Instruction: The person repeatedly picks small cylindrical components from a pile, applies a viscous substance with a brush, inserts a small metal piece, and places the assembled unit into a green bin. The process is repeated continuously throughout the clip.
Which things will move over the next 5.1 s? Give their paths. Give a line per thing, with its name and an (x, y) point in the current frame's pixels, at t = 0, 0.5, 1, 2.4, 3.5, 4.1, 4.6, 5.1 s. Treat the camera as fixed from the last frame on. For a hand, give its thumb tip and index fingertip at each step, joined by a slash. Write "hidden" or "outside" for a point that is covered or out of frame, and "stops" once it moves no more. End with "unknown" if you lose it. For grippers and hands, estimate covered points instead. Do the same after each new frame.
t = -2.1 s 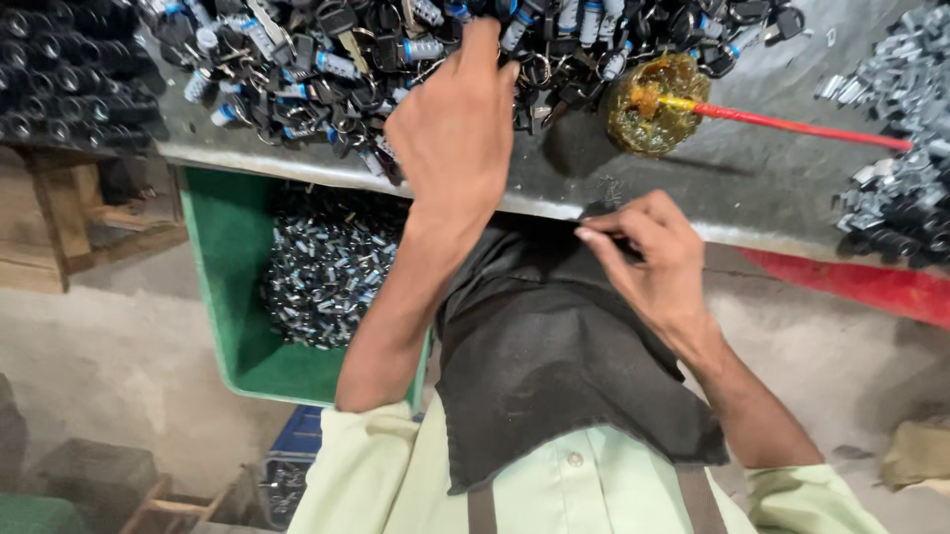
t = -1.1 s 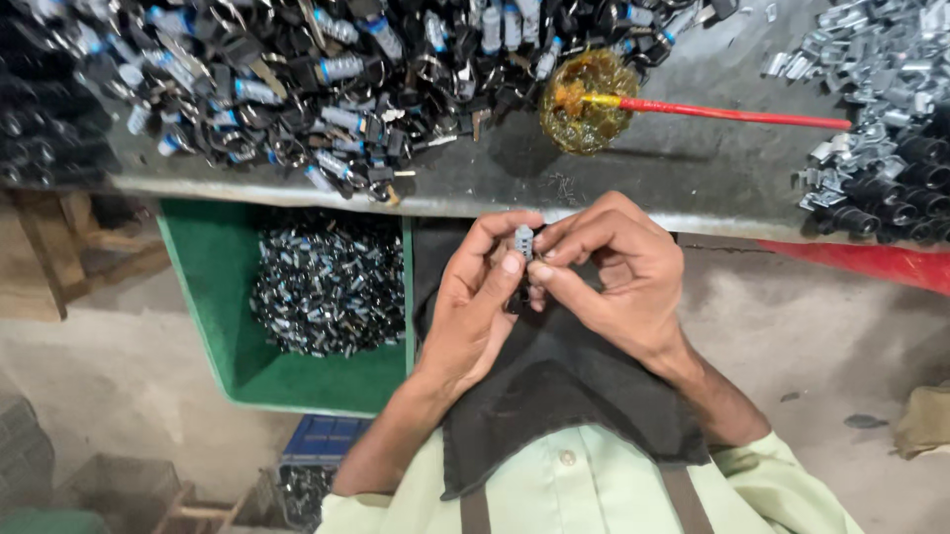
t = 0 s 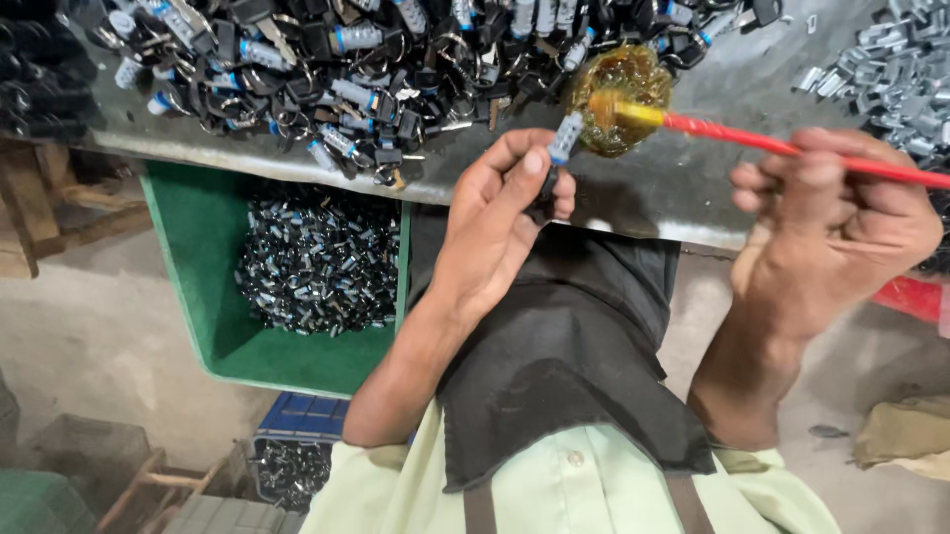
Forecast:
red-handled brush: (772, 144) (725, 159) (725, 159) (725, 159) (774, 136) (727, 119) stops
grey lock cylinder with keys: (564, 142) (447, 266) hidden hidden hidden hidden hidden hidden
grey lock cylinder with keys: hidden hidden hidden (530, 248) (554, 157) hidden hidden hidden
left hand: (538, 155)/(555, 142) (414, 283)/(453, 229) (435, 166)/(419, 140) (519, 259)/(536, 238) (523, 171)/(549, 167) (369, 195)/(362, 175) outside (521, 233)/(550, 213)
right hand: (816, 152)/(797, 153) (647, 220)/(647, 208) (497, 229)/(487, 188) (547, 258)/(561, 244) (779, 137)/(748, 128) (542, 229)/(541, 189) (573, 243)/(579, 232) (566, 253)/(577, 244)

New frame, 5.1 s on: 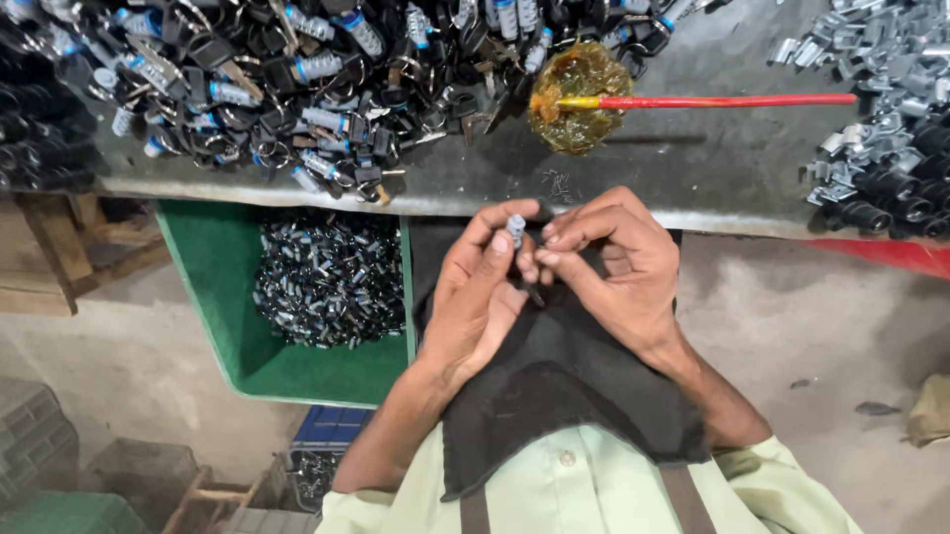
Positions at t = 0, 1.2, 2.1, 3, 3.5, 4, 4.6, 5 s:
red-handled brush: (701, 102) (741, 108) (726, 117) stops
grey lock cylinder with keys: (515, 233) (518, 180) hidden hidden hidden hidden hidden hidden
grey lock cylinder with keys: hidden hidden hidden (366, 150) (509, 239) (521, 247) (531, 259) (537, 249)
left hand: (503, 235)/(532, 213) (501, 196)/(511, 177) (310, 303)/(299, 313) (380, 148)/(388, 145) (492, 243)/(516, 226) (502, 250)/(525, 240) (512, 259)/(539, 250) (513, 275)/(527, 244)
right hand: (554, 251)/(562, 241) (774, 122)/(771, 120) (556, 235)/(547, 203) (591, 243)/(598, 241) (529, 265)/(541, 255) (540, 257)/(550, 246) (544, 266)/(568, 243) (701, 123)/(709, 93)

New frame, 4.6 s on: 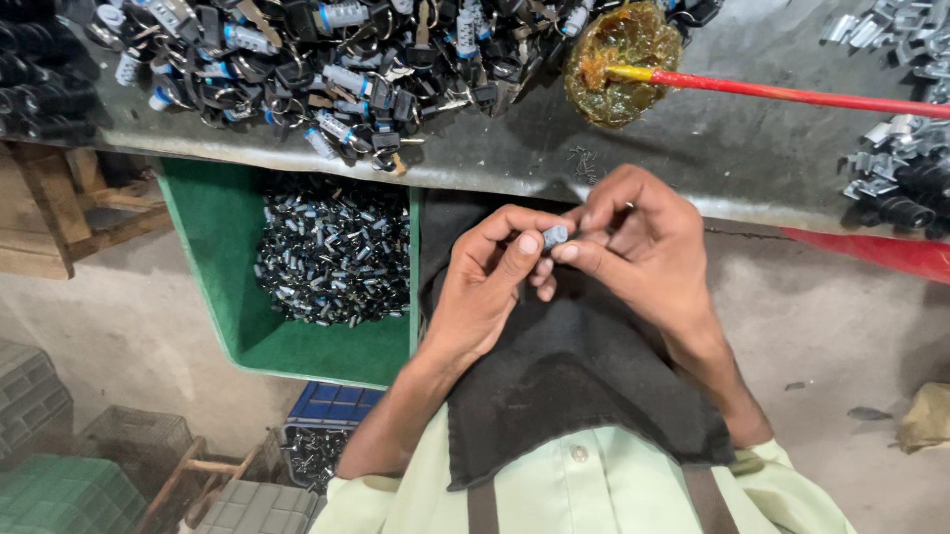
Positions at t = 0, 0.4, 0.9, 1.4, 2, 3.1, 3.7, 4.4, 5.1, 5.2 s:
red-handled brush: (772, 93) (772, 93) (797, 122) (809, 82) (768, 69) (768, 69) (787, 73) (793, 94) (704, 78) (704, 78)
grey lock cylinder with keys: (552, 239) (563, 226) (566, 116) (565, 133) hidden hidden hidden hidden hidden hidden
grey lock cylinder with keys: hidden hidden hidden hidden hidden (540, 223) (543, 177) (557, 119) (464, 243) (426, 317)
left hand: (533, 238)/(560, 230) (537, 252)/(551, 222) (532, 136)/(556, 124) (528, 157)/(553, 145) (354, 226)/(351, 217) (525, 237)/(541, 220) (519, 200)/(523, 175) (524, 137)/(551, 126) (450, 247)/(484, 210) (420, 314)/(433, 307)
right hand: (566, 247)/(593, 224) (750, 99)/(760, 67) (838, 114)/(822, 114) (812, 85)/(799, 79) (572, 204)/(568, 161) (557, 236)/(569, 226) (799, 81)/(802, 51) (843, 97)/(819, 98) (702, 147)/(683, 151) (623, 197)/(619, 169)

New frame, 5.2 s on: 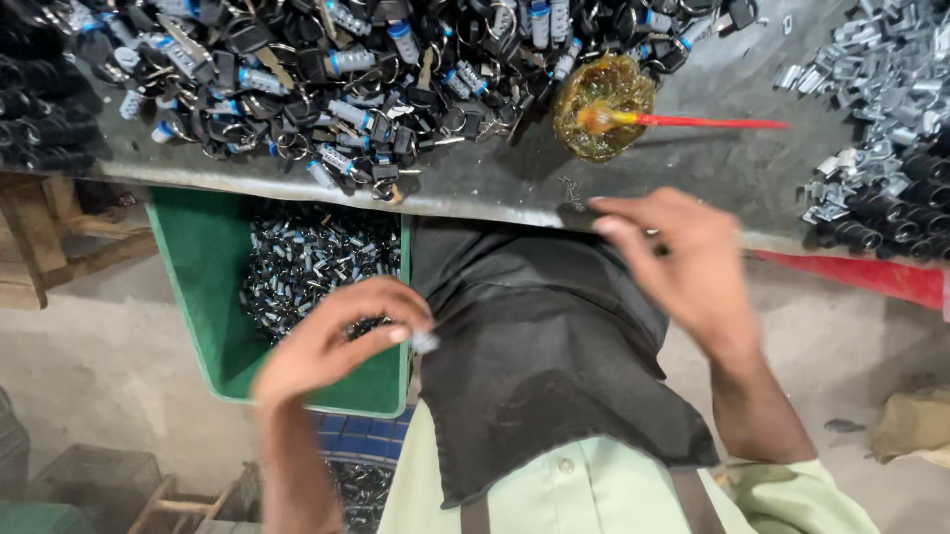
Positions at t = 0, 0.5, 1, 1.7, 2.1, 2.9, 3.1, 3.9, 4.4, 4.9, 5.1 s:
red-handled brush: (686, 122) (686, 122) (686, 122) (686, 122) (686, 122) (686, 122) (686, 122) (680, 123) (752, 170) (762, 147) (712, 147)
grey lock cylinder with keys: hidden hidden hidden (499, 237) (497, 244) (508, 218) (521, 238) (531, 222) (554, 157) (564, 170) (441, 285)
left hand: (417, 338)/(429, 331) (468, 88)/(474, 62) (450, 125)/(452, 100) (490, 228)/(513, 241) (533, 250)/(528, 245) (514, 228)/(533, 199) (517, 246)/(529, 228) (516, 242)/(516, 219) (523, 175)/(542, 167) (530, 188)/(552, 180) (431, 281)/(467, 237)
right hand: (605, 224)/(601, 199) (549, 234)/(536, 187) (561, 238)/(567, 224) (546, 248)/(553, 235) (551, 258)/(556, 243) (560, 244)/(573, 236) (538, 253)/(552, 245) (713, 99)/(685, 102) (788, 160)/(769, 165) (767, 149)/(749, 143) (624, 211)/(615, 185)

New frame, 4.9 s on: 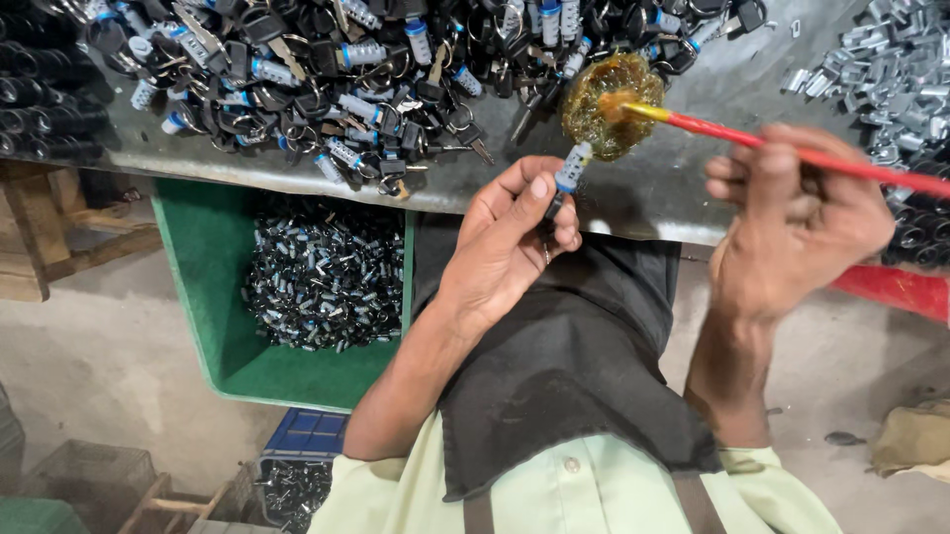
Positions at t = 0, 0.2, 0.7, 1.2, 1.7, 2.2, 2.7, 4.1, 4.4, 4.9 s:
red-handled brush: (772, 147) (737, 140) stops
grey lock cylinder with keys: (572, 169) (448, 281) hidden hidden hidden hidden hidden hidden hidden hidden
grey lock cylinder with keys: hidden hidden hidden (378, 110) (544, 261) (548, 265) (543, 272) hidden hidden hidden
left hand: (537, 187)/(560, 179) (438, 276)/(474, 234) (479, 101)/(471, 92) (420, 105)/(393, 92) (535, 276)/(545, 246) (534, 279)/(553, 255) (525, 282)/(543, 254) (402, 223)/(393, 207) (482, 125)/(448, 117) (469, 140)/(450, 129)
right hand: (775, 150)/(757, 145) (630, 211)/(622, 185) (543, 234)/(537, 192) (583, 237)/(601, 243) (563, 274)/(577, 266) (568, 277)/(580, 271) (652, 234)/(659, 188) (561, 217)/(569, 176) (544, 235)/(540, 208) (579, 236)/(584, 226)

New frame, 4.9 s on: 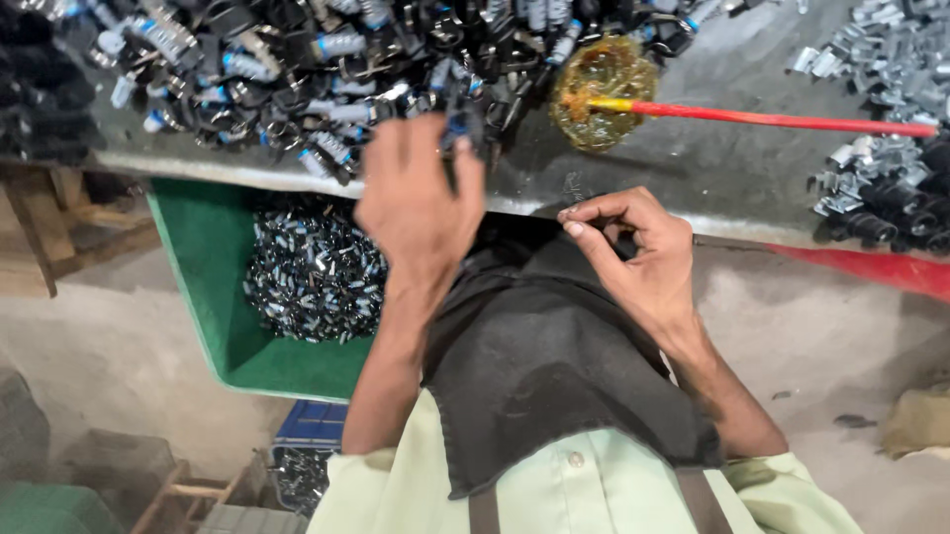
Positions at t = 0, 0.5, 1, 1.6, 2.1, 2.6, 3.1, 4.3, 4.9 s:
red-handled brush: (754, 117) (754, 117) (754, 117) (754, 117) (754, 117) (754, 117) (752, 129) (731, 130) (731, 130)
grey lock cylinder with keys: (453, 136) (523, 237) (531, 222) (539, 170) (521, 216) (539, 240) (546, 153) hidden hidden
grey lock cylinder with keys: hidden (400, 141) (400, 141) (400, 141) (400, 141) (400, 141) (400, 141) (403, 133) (527, 225)
left hand: (458, 130)/(436, 119) (553, 243)/(553, 238) (547, 229)/(542, 229) (551, 174)/(527, 187) (522, 230)/(531, 198) (527, 249)/(547, 230) (526, 173)/(535, 162) (424, 142)/(390, 130) (513, 230)/(535, 219)
right hand: (575, 226)/(580, 216) (579, 248)/(592, 240) (565, 244)/(574, 231) (568, 196)/(575, 190) (557, 240)/(567, 230) (552, 255)/(572, 233) (760, 135)/(764, 126) (539, 222)/(529, 189) (566, 252)/(579, 241)

